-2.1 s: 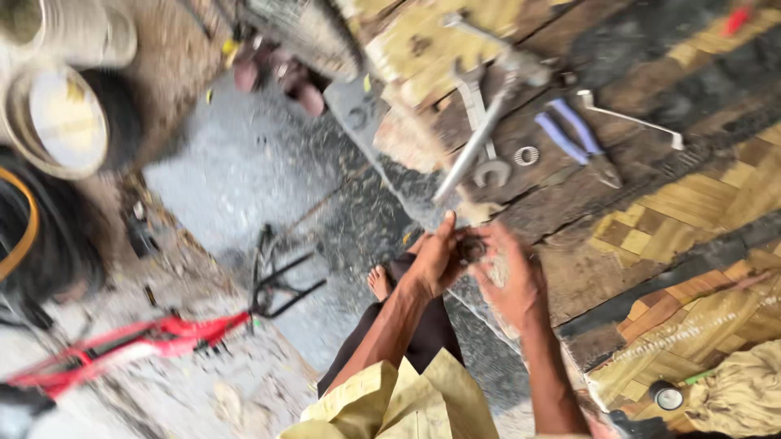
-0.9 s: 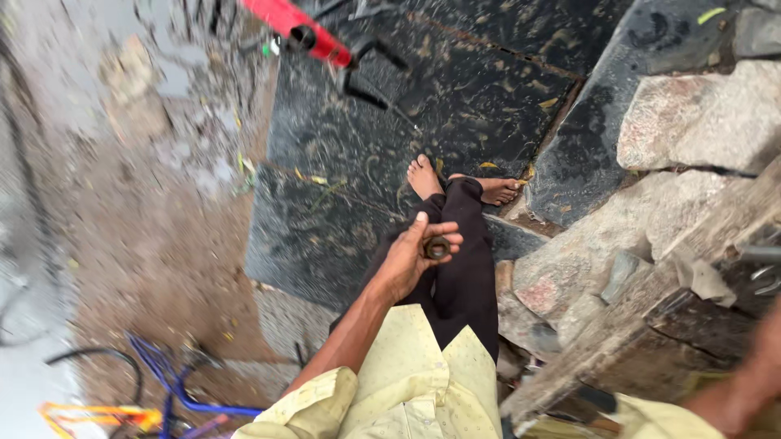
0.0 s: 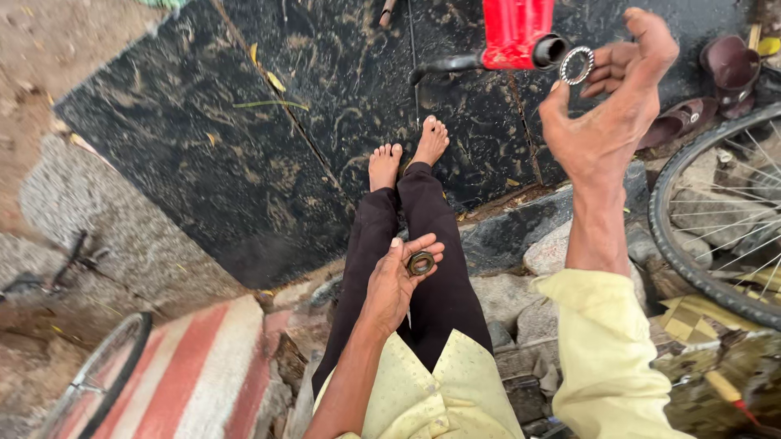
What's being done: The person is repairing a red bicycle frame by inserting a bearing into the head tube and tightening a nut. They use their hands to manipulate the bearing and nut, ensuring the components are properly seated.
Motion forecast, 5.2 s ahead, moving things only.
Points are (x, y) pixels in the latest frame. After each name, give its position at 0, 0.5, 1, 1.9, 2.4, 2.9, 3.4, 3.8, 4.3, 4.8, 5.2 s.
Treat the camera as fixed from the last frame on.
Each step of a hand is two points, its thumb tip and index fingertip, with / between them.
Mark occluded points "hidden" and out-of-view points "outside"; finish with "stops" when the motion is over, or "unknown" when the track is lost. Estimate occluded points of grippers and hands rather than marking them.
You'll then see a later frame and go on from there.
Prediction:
caged ball bearing ring: (576, 65) (568, 52) (557, 47) (548, 43) (550, 41) (515, 65) stops
dark metal headset nut: (420, 263) (421, 262) (420, 260) (424, 259) (426, 248) (464, 183) (581, 121) (547, 72) (533, 74) stops
red bicycle frame with black fork: (517, 30) (517, 30) (517, 30) (517, 30) (517, 30) (517, 30) (517, 30) (517, 30) (473, 23) (484, 32) (486, 33)
left hand: (394, 237)/(432, 237) (395, 238)/(432, 236) (391, 236)/(429, 234) (397, 237)/(434, 232) (395, 223)/(435, 216) (411, 155)/(465, 143) (430, 127)/(452, 117) (447, 72)/(466, 81) (458, 66)/(454, 76) (461, 62)/(454, 79) (467, 58)/(443, 90)
right hand: (564, 95)/(626, 35) (563, 84)/(612, 15) (560, 74)/(570, 35) (557, 54)/(551, 33) (556, 58)/(559, 23) (465, 209)/(463, 163) (540, 124)/(558, 102) (543, 91)/(574, 86) (522, 102)/(553, 36) (520, 103)/(534, 52) (528, 102)/(534, 52)

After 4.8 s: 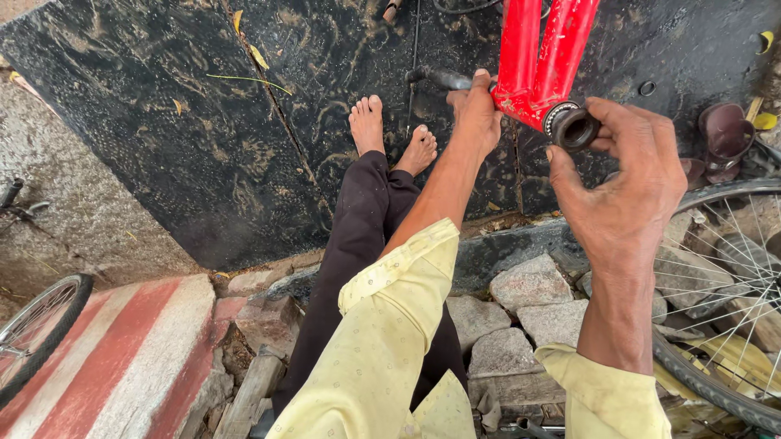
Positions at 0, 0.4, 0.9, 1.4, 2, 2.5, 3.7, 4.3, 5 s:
dark metal headset nut: (577, 129) (578, 128) (580, 122) (585, 116) (588, 116) (596, 119) (591, 120) (602, 115) (596, 120)
red bicycle frame with black fork: (541, 63) (542, 63) (545, 62) (548, 59) (551, 61) (556, 59) (554, 67) stops
left hand: (483, 68)/(469, 83) (489, 66)/(454, 92) (489, 65)/(470, 84) (488, 65)/(467, 84) (491, 66)/(482, 80) (497, 67)/(495, 78) stops
right hand: (556, 151)/(593, 106) (565, 153)/(592, 104) (561, 145)/(592, 102) (569, 140)/(599, 95) (578, 144)/(599, 101) (560, 135)/(638, 92) (577, 153)/(607, 97) (581, 134)/(620, 126) (567, 141)/(611, 100)

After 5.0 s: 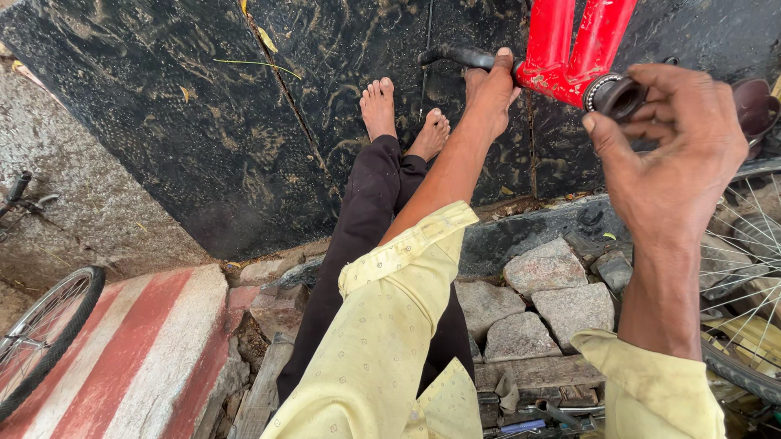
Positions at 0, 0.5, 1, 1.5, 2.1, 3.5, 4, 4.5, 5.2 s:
dark metal headset nut: (620, 99) (621, 100) (619, 98) (610, 101) (627, 91) (620, 100) (619, 99) (635, 93) (619, 98)
right hand: (588, 122)/(636, 77) (595, 130)/(630, 80) (598, 135)/(623, 83) (605, 131)/(614, 96) (606, 111)/(647, 106) (604, 131)/(633, 79) (600, 132)/(631, 81) (603, 97)/(659, 110) (597, 127)/(631, 74)

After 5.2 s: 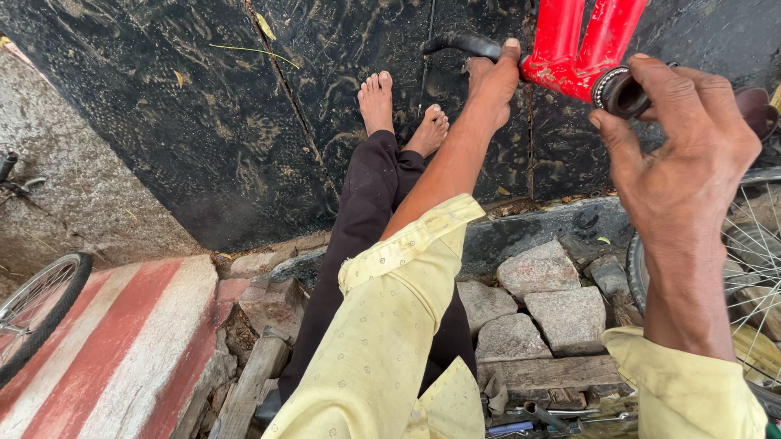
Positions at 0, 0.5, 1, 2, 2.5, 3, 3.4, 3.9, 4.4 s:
dark metal headset nut: (627, 95) (655, 95) (619, 91) (598, 77) (622, 85) (608, 96) (617, 93) (626, 103) (633, 101)
red bicycle frame with black fork: (583, 43) (585, 46) (572, 38) outside outside outside outside outside outside
left hand: (516, 39)/(496, 61) (517, 44)/(505, 61) (505, 51)/(508, 69) (529, 51)/(528, 61) (545, 54)/(541, 62) (550, 64)/(528, 65) (564, 61)/(547, 59) (576, 64)/(526, 66) (581, 64)/(529, 68)
right hand: (603, 125)/(641, 71) (630, 102)/(673, 110) (610, 96)/(653, 75) (589, 71)/(623, 85) (600, 87)/(637, 61) (596, 105)/(646, 89) (625, 125)/(658, 99) (623, 132)/(671, 92) (618, 116)/(676, 90)

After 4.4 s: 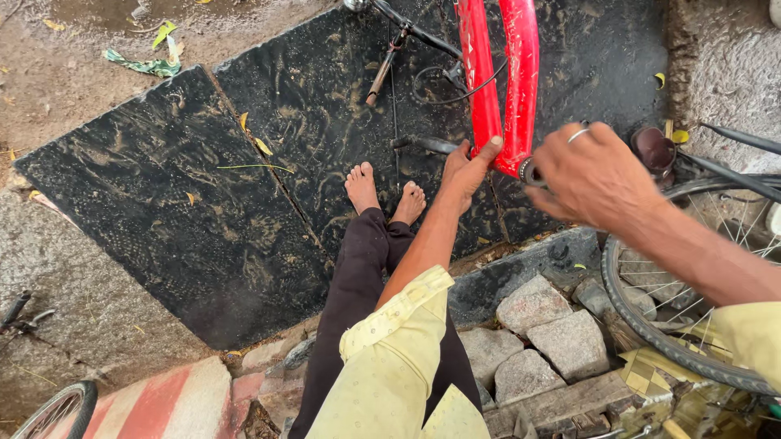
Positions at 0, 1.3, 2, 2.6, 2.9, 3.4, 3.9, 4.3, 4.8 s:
red bicycle frame with black fork: (502, 73) (508, 92) (502, 95) (502, 90) (505, 90) (504, 96) stops
right hand: (527, 186)/(561, 161) (538, 180)/(573, 169) (534, 190)/(565, 159) (526, 176)/(568, 175) (539, 190)/(566, 154) (538, 186)/(566, 150) (546, 190)/(562, 151) (551, 185)/(563, 154) (546, 184)/(552, 150)

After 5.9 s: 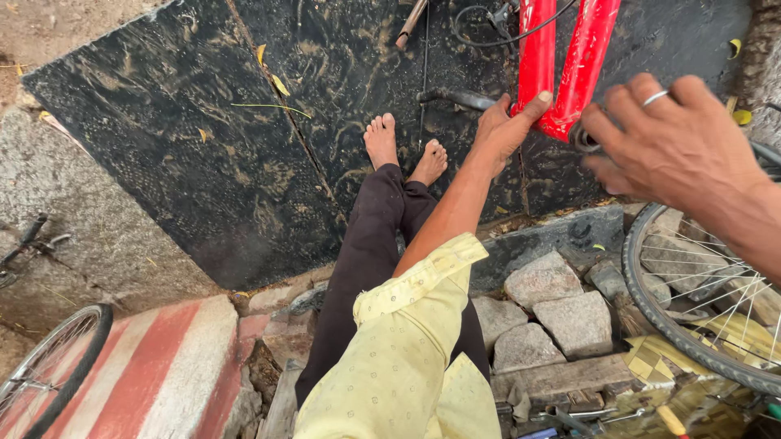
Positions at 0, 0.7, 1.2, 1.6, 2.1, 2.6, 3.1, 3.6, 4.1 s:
dark metal headset nut: (587, 138) (589, 131) (592, 133) (596, 137) (595, 140) (550, 145) (482, 128) (559, 106) (611, 87)
red bicycle frame with black fork: (564, 61) (562, 63) (565, 55) (566, 59) (567, 53) (534, 57) outside (549, 8) outside
left hand: (547, 95)/(501, 98) (548, 93)/(500, 95) (539, 97)/(495, 92) (548, 94)/(504, 92) (548, 96)/(503, 94) (517, 103)/(504, 104) (500, 115)/(494, 104) (520, 115)/(509, 125) (563, 106)/(541, 114)
right hand: (593, 155)/(617, 117) (578, 152)/(612, 109) (593, 156)/(613, 106) (581, 175)/(606, 127) (581, 160)/(613, 121) (664, 188)/(675, 185) (529, 223)/(538, 218) (517, 153)/(521, 146) (537, 133)/(539, 128)

